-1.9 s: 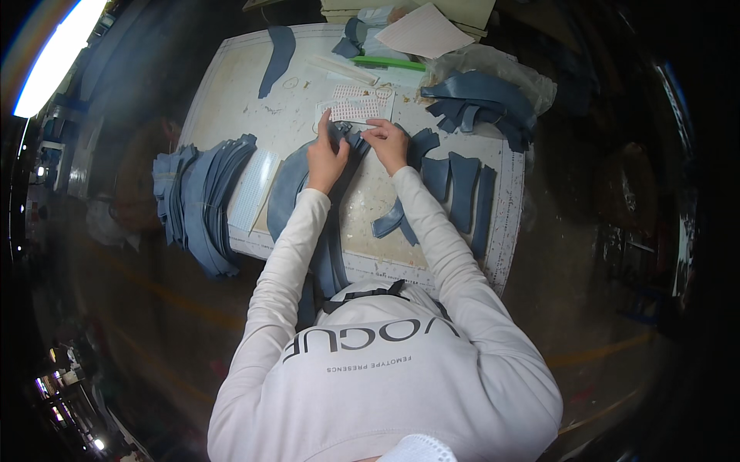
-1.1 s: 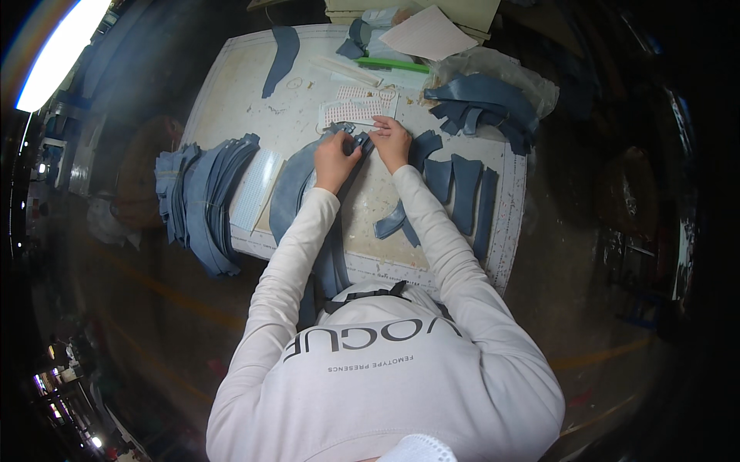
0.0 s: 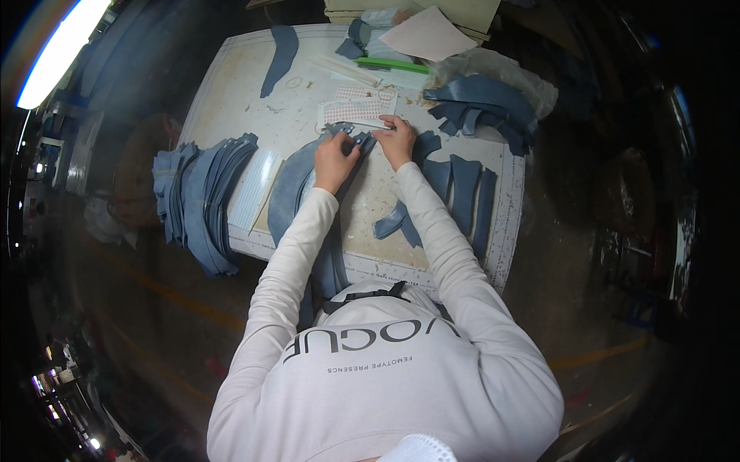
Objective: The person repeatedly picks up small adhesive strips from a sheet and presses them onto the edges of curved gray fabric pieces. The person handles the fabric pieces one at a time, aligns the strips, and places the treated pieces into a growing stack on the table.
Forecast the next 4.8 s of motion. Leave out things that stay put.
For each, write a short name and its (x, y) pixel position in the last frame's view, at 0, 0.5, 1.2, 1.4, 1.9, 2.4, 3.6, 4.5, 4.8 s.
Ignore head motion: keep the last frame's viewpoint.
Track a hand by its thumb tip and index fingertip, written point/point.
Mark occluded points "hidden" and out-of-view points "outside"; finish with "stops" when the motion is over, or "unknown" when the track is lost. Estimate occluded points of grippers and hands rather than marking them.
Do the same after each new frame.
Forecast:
bunch of curved gray fabric pieces: (338, 216) (338, 216) (338, 216) (338, 216) (338, 216) (338, 216) (327, 204) (271, 196) (277, 191)
left hand: (357, 148)/(349, 142) (362, 151)/(355, 142) (353, 143)/(348, 137) (360, 149)/(353, 142) (355, 144)/(349, 141) (349, 142)/(344, 127) (344, 143)/(315, 116) (277, 233)/(270, 220) (282, 233)/(268, 225)
right hand: (371, 134)/(379, 117) (366, 137)/(376, 123) (366, 137)/(371, 111) (367, 137)/(372, 111) (371, 133)/(375, 109) (363, 138)/(366, 112) (352, 131)/(354, 137) (315, 122)/(315, 120) (329, 125)/(330, 122)

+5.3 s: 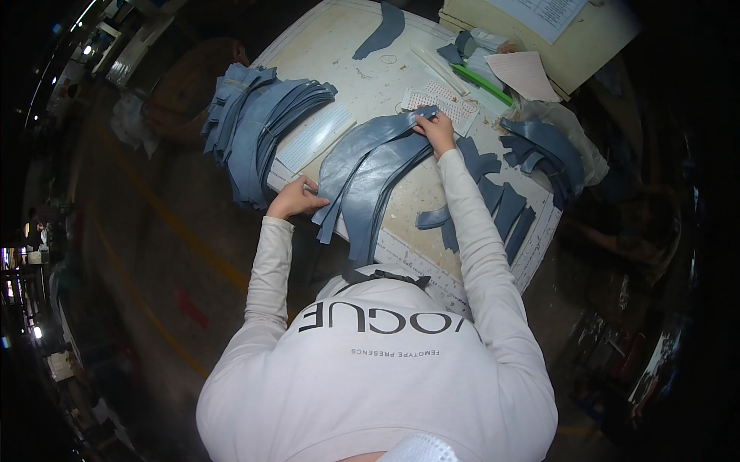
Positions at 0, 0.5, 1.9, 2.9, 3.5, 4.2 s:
blue-printed sticker sheet: (316, 137) (325, 136) (378, 216) (374, 222) stops
bunch of curved gray fabric pieces: (351, 147) (370, 142) stops
left hand: (325, 199)/(314, 189) (302, 145)/(296, 140) (376, 202)/(372, 200) (378, 203)/(373, 201) (379, 207)/(375, 205) (379, 209)/(375, 206)
right hand: (415, 116)/(418, 110) (427, 135)/(426, 120) (424, 193)/(423, 186) (412, 200)/(411, 180) (406, 203)/(409, 176) (407, 203)/(413, 174)

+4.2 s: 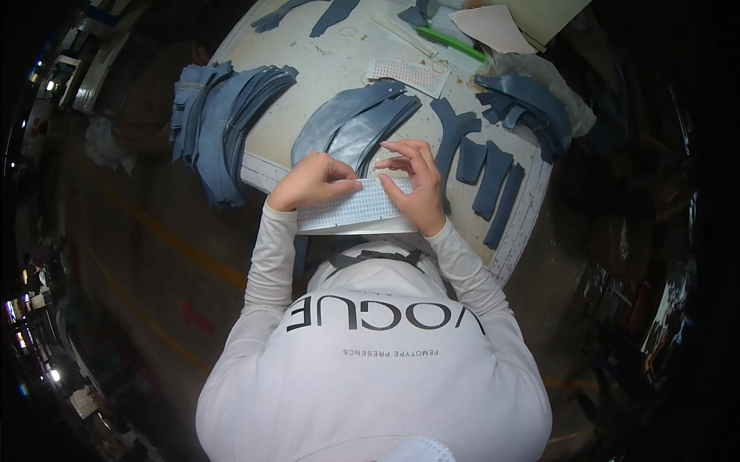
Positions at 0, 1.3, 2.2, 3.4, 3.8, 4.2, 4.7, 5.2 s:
blue-printed sticker sheet: (353, 206) (352, 207) (347, 208) (286, 121) stops
small white adhesive strip: hidden (370, 179) (356, 175) (412, 102) (409, 103) (412, 102) (402, 103) (400, 105)
left hand: (356, 187)/(352, 185) (369, 191)/(368, 188) (354, 183)/(355, 178) (397, 108)/(395, 97) (400, 114)/(395, 101) (398, 109)/(395, 98) (397, 114)/(391, 103) (398, 117)/(391, 103)
right hand: (384, 177)/(386, 145) (377, 183)/(371, 150) (369, 186)/(348, 165) (408, 100)/(413, 102) (406, 102)/(410, 105) (412, 101)/(415, 103) (400, 105)/(405, 105) (399, 109)/(402, 108)

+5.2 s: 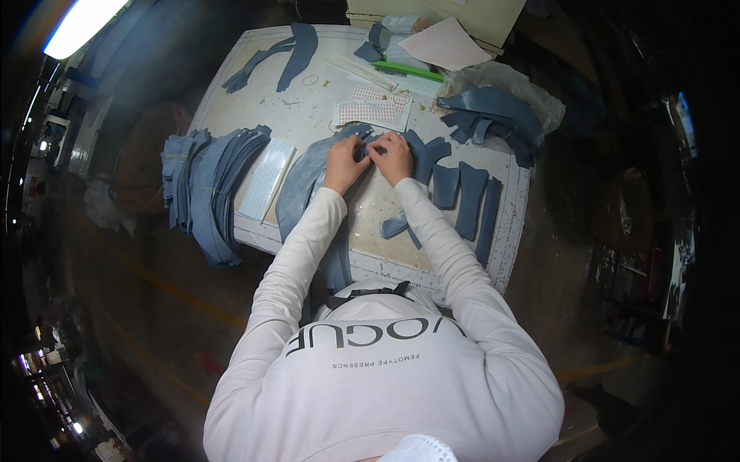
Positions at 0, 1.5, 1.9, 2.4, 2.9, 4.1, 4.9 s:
small white adhesive strip: (370, 144) (382, 129) (376, 140) (362, 143) (374, 147) (366, 144) (392, 135)
left hand: (370, 157)/(360, 145) (338, 145)/(340, 141) (330, 151)/(336, 145) (325, 147)/(332, 141) (362, 156)/(357, 149) (354, 157)/(350, 144) (356, 153)/(351, 137)
right hand: (370, 149)/(373, 147) (381, 136)/(383, 127) (373, 144)/(374, 141) (355, 149)/(360, 147) (368, 151)/(374, 146) (363, 145)/(365, 143) (390, 138)/(390, 133)

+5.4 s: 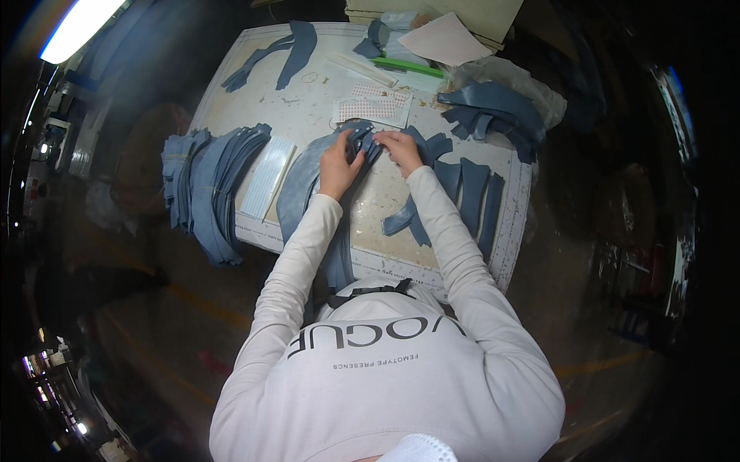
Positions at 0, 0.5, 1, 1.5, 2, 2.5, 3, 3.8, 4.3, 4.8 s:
left hand: (361, 152)/(352, 130) (367, 157)/(355, 140) (364, 156)/(354, 140) (364, 152)/(355, 150) (362, 152)/(358, 145) (369, 154)/(358, 148) (369, 153)/(359, 147) (357, 146)/(351, 145) (366, 153)/(358, 144) (360, 148)/(354, 138)
right hand: (377, 138)/(374, 138) (371, 143)/(373, 132) (379, 136)/(381, 127) (383, 138)/(391, 122) (372, 140)/(381, 126) (373, 142)/(376, 126) (374, 139)/(386, 128) (380, 137)/(390, 126) (381, 138)/(388, 129) (381, 139)/(389, 117)

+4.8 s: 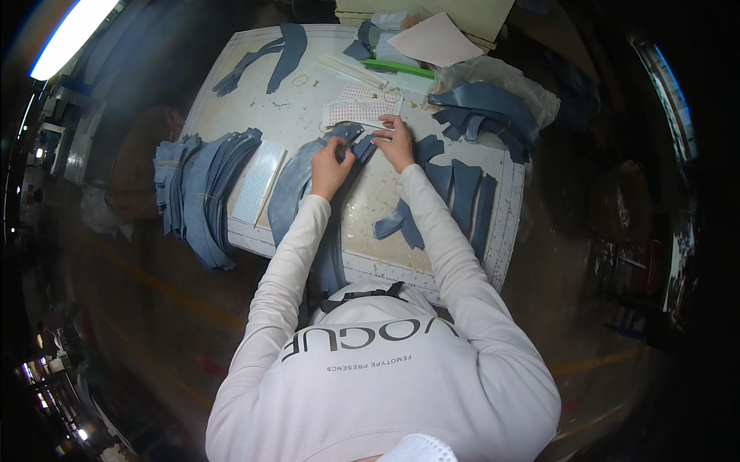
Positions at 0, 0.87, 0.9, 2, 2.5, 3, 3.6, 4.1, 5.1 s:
blue-printed sticker sheet: (258, 182) (258, 182) (258, 182) (258, 182) (258, 182) (258, 182) (258, 182) (261, 178) (324, 254)
bunch of curved gray fabric pieces: (334, 215) (334, 215) (334, 215) (334, 215) (323, 203) (269, 199) (294, 181) (291, 189) (291, 189)
left hand: (350, 152)/(344, 141) (356, 158)/(347, 153) (354, 157)/(346, 153) (357, 157)/(345, 148) (325, 148)/(308, 131) (258, 226)/(301, 205) (282, 228)/(281, 224) (253, 186)/(244, 180) (300, 234)/(299, 229)
right hand: (372, 142)/(380, 119) (382, 139)/(388, 122) (382, 139)/(389, 121) (371, 136)/(369, 120) (362, 123)/(347, 134) (261, 164)/(254, 141) (330, 130)/(334, 116) (344, 152)/(336, 139) (352, 211)/(354, 205)

